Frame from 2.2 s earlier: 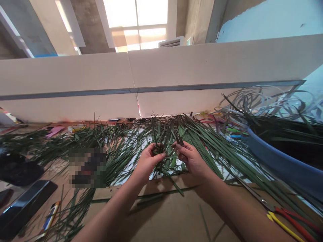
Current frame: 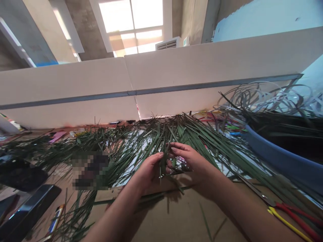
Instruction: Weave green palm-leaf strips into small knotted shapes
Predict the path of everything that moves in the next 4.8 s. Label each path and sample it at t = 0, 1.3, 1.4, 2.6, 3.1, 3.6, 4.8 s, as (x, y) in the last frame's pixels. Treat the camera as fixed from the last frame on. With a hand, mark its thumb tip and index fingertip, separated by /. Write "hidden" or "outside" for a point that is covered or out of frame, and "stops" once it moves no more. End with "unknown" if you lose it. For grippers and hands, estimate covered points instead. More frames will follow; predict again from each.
small woven green palm-leaf knot: (166, 159) (160, 165) (161, 165) (169, 163) (167, 165) (165, 166) (167, 165)
left hand: (167, 155)/(170, 158) (161, 160)/(158, 151) (161, 158)/(158, 151) (166, 166)/(167, 163) (163, 167)/(166, 165) (165, 168)/(164, 167) (168, 169)/(166, 166)
right hand: (171, 149)/(166, 146) (162, 162)/(163, 159) (162, 162)/(163, 159) (171, 154)/(174, 154) (168, 157)/(169, 157) (168, 165)/(164, 162) (171, 165)/(164, 160)

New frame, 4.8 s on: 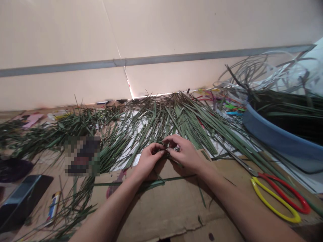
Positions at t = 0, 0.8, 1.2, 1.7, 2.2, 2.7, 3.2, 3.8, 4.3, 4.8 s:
left hand: (166, 152)/(165, 149) (169, 157)/(169, 154) (165, 151)/(168, 152) (165, 150)/(167, 147) (167, 152)/(163, 145) (165, 150)/(162, 149) stops
right hand: (170, 149)/(163, 143) (167, 146)/(166, 140) (173, 141)/(169, 136) (170, 145)/(164, 146) (168, 149)/(159, 141) (168, 149)/(161, 139) (167, 148)/(166, 150) (163, 150)/(165, 150) (164, 151)/(165, 149) (164, 150)/(166, 152)

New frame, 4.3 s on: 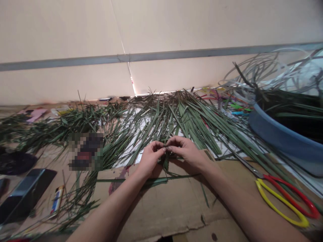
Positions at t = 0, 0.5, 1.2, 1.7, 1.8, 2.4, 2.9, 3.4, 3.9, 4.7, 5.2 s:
left hand: (168, 149)/(164, 149) (167, 149)/(163, 148) (166, 149)/(164, 148) (165, 150)/(163, 147) (166, 150)/(164, 147) (166, 149)/(165, 144) (169, 150)/(168, 146) (169, 151)/(170, 147) (168, 152)/(167, 140) (169, 153)/(165, 139) (168, 152)/(161, 137)

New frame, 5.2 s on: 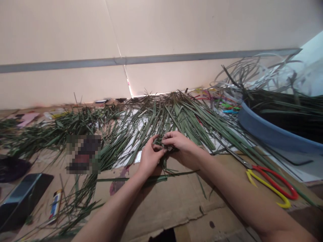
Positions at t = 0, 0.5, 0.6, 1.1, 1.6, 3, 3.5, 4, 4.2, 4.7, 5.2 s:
small woven green palm-leaf knot: (163, 145) (165, 146) (165, 146) (164, 143) (164, 142) (162, 143) (163, 142) (168, 144) (169, 143) (167, 143) (167, 144)
left hand: (167, 150)/(159, 136) (168, 152)/(162, 136) (167, 153)/(162, 136) (166, 149)/(158, 134) (166, 149)/(159, 135) (158, 140)/(153, 139) (160, 144)/(154, 136) (165, 147)/(168, 147) (165, 146)/(169, 145) (165, 145)/(167, 141) (164, 146)/(166, 143)

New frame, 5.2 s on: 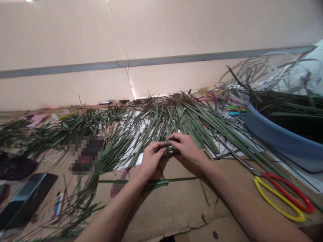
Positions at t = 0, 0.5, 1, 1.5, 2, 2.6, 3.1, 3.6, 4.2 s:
left hand: (166, 149)/(168, 146) (166, 147)/(163, 144) (165, 145)/(160, 146) (165, 147)/(162, 149) stops

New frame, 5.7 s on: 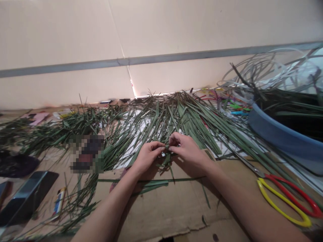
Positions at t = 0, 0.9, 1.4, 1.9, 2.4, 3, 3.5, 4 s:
left hand: (166, 149)/(168, 149) (166, 149)/(168, 149) (165, 147)/(166, 149) (162, 141)/(162, 144) (159, 137)/(158, 140) (163, 138)/(162, 138) (170, 147)/(167, 144) (171, 147)/(170, 149)
right hand: (172, 148)/(172, 146) (173, 148)/(170, 146) (170, 148)/(167, 145) (166, 147)/(168, 145) (167, 150)/(168, 151) (165, 146)/(168, 146) (166, 143)/(170, 143) (171, 137)/(172, 138)

